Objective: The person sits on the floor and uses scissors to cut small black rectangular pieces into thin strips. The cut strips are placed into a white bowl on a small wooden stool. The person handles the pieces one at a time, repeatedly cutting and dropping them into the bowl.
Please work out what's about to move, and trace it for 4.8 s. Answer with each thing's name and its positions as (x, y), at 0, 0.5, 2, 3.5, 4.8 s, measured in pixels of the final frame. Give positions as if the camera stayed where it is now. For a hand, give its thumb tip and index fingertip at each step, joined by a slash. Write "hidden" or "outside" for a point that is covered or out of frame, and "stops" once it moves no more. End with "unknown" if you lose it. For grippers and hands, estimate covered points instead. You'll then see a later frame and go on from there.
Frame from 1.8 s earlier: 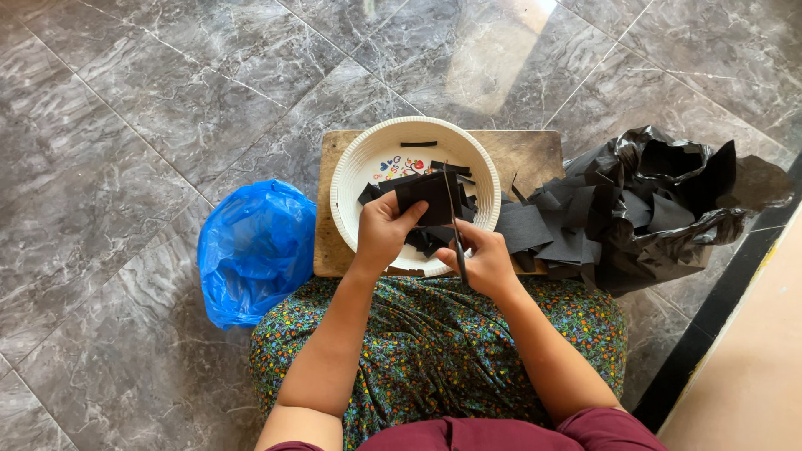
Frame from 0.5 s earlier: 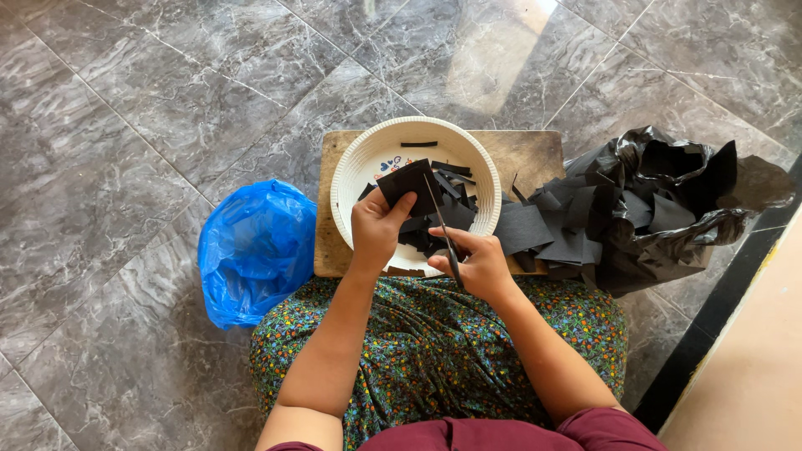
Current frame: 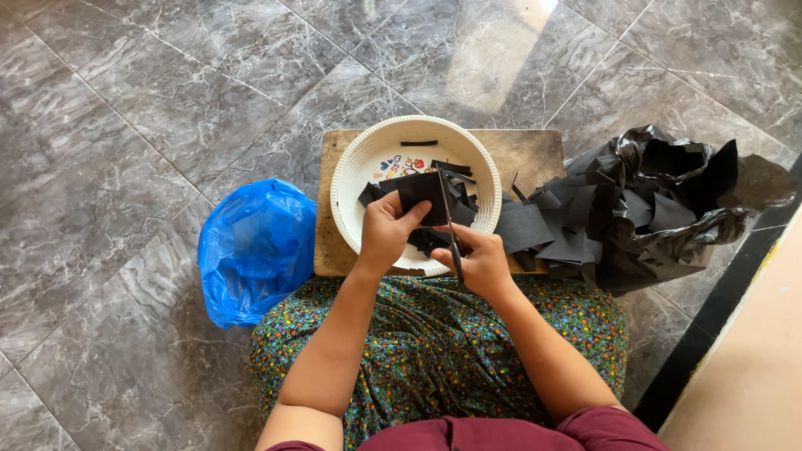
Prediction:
black rectangular piece: (422, 198) (404, 186) (423, 196) stops
left hand: (426, 205)/(429, 195) (413, 195)/(416, 182) (422, 202)/(427, 198) (430, 207)/(434, 203) (429, 206)/(416, 185)

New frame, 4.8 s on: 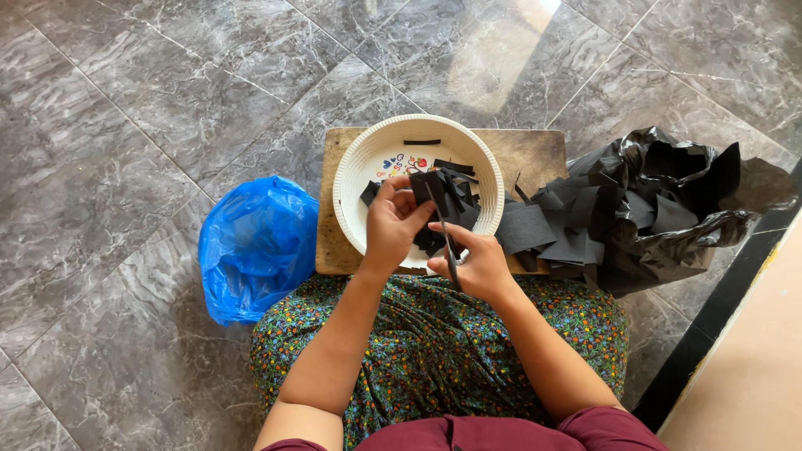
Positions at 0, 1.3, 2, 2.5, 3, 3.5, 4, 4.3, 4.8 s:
black-handled scissors: (444, 232) (443, 230) (448, 228) (459, 217) (512, 191) (501, 193) (492, 196) (481, 199) (492, 199)
black rectangular piece: hidden hidden hidden hidden hidden (406, 172) (389, 167) (447, 212) (455, 215)
left hand: (431, 204)/(419, 183) (422, 196)/(418, 185) (435, 206)/(432, 197) (413, 195)/(398, 173) (438, 235)/(453, 216) (392, 181)/(385, 174) (374, 172)/(369, 168) (432, 216)/(429, 206) (379, 199)/(371, 169)
right hand: (430, 264)/(434, 226) (427, 263)/(436, 223) (429, 256)/(446, 224) (442, 244)/(449, 218) (481, 216)/(505, 180) (476, 219)/(487, 194) (470, 222)/(479, 198) (458, 226)/(469, 195) (465, 222)/(474, 201)

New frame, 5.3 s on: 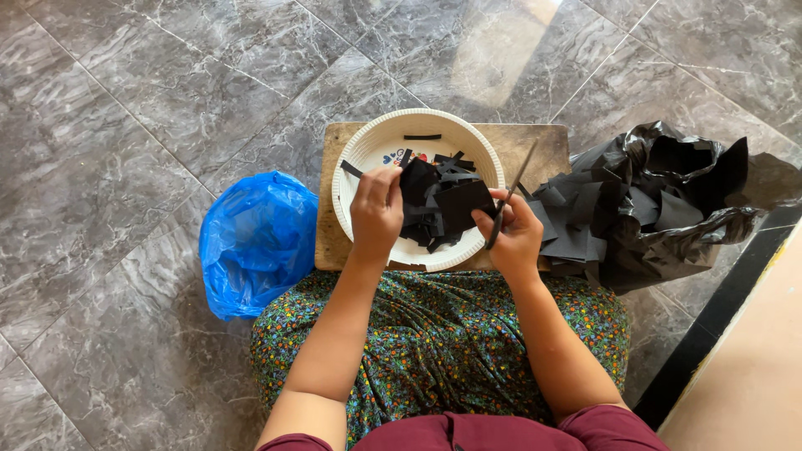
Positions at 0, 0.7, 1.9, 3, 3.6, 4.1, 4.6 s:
black-handled scissors: (510, 194) (492, 200) (509, 199) (523, 198) (518, 190) (503, 192) (454, 222)
black rectangular piece: (465, 204) (455, 210) (457, 201) (463, 205) (447, 202) (464, 203) (406, 169)
left hand: (397, 178)/(396, 169) (390, 180)/(392, 176) (455, 212)/(456, 201) (438, 200)/(453, 205) (435, 200)/(437, 191) (455, 219)/(454, 202) (399, 185)/(399, 175)
right hand: (476, 213)/(488, 192) (464, 219)/(476, 199) (476, 213)/(491, 195) (484, 215)/(501, 194) (485, 210)/(487, 190) (472, 217)/(485, 193) (441, 254)/(448, 209)

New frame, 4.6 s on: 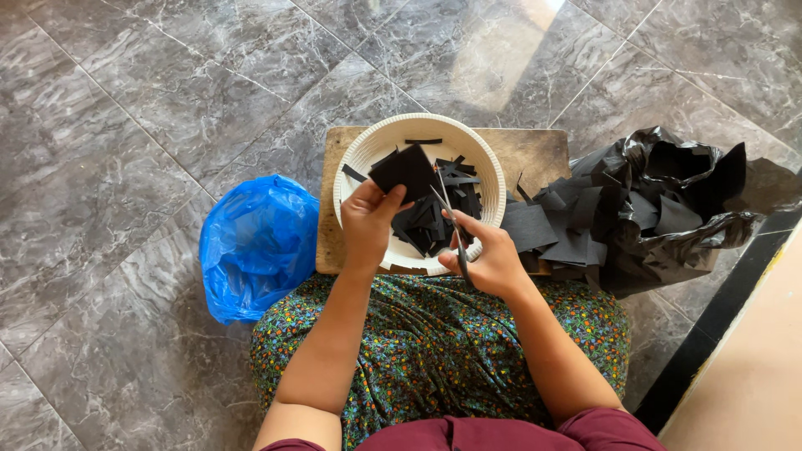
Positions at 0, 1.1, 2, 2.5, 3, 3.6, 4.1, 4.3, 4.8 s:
black rectangular piece: (406, 173) (433, 192) (424, 188) (423, 187) (419, 182) (429, 193) (408, 184) (418, 189) (431, 196)
left hand: (399, 188)/(399, 178) (427, 201)/(431, 192) (424, 199)/(427, 190) (423, 197)/(426, 187) (422, 194)/(423, 185) (432, 204)/(436, 195) (419, 195)/(419, 184) (427, 199)/(427, 190) (436, 210)/(437, 202)

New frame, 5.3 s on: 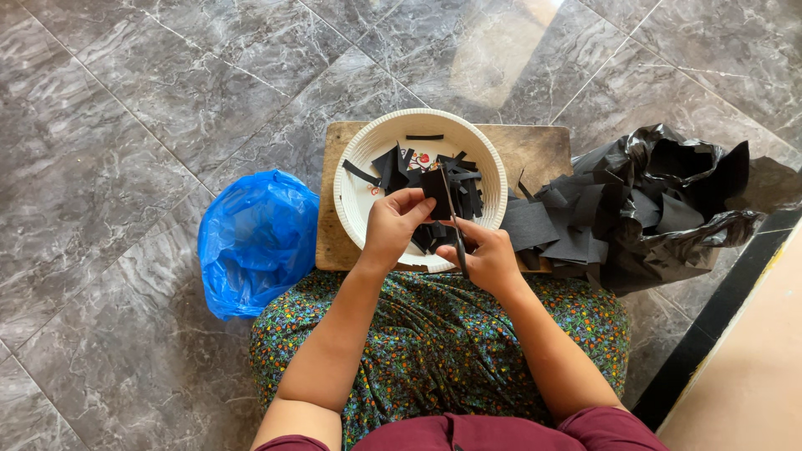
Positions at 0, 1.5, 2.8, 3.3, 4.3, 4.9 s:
black-handled scissors: (454, 220) (451, 220) (486, 200) (503, 194) (512, 196) (517, 196)
black rectangular piece: hidden hidden (384, 184) (457, 213) (465, 212) (454, 211)
left hand: (430, 200)/(434, 197) (432, 198)/(430, 196) (380, 174)/(375, 167) (427, 197)/(415, 189) (437, 204)/(454, 198) (442, 211)/(446, 198)
right hand: (438, 252)/(446, 221) (437, 250)/(446, 221) (462, 226)/(471, 201) (472, 219)/(483, 194) (476, 214)/(491, 192) (485, 208)/(499, 185)

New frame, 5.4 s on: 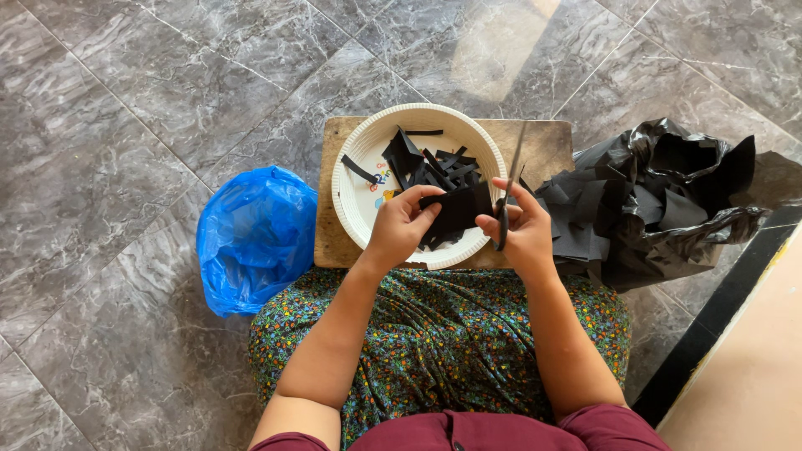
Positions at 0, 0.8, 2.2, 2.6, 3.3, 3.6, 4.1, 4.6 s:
black-handled scissors: (510, 184) (464, 218) (465, 219) (459, 214) (462, 210) (463, 219) (455, 213) (461, 213)
black rectangular piece: (457, 209) (409, 168) (415, 173) (416, 173) (428, 185) (410, 170) (414, 176) (429, 188)
left hand: (437, 208)/(442, 199) (390, 177)/(398, 165) (399, 181)/(407, 170) (402, 182)/(408, 170) (413, 189)/(420, 177) (399, 180)/(403, 169) (404, 182)/(410, 170) (418, 193)/(425, 183)
right hand: (479, 221)/(494, 183) (452, 250)/(457, 203) (451, 248)/(455, 202) (445, 249)/(451, 211) (445, 243)/(450, 211) (449, 252)/(451, 205) (442, 250)/(447, 214) (445, 245)/(453, 214)

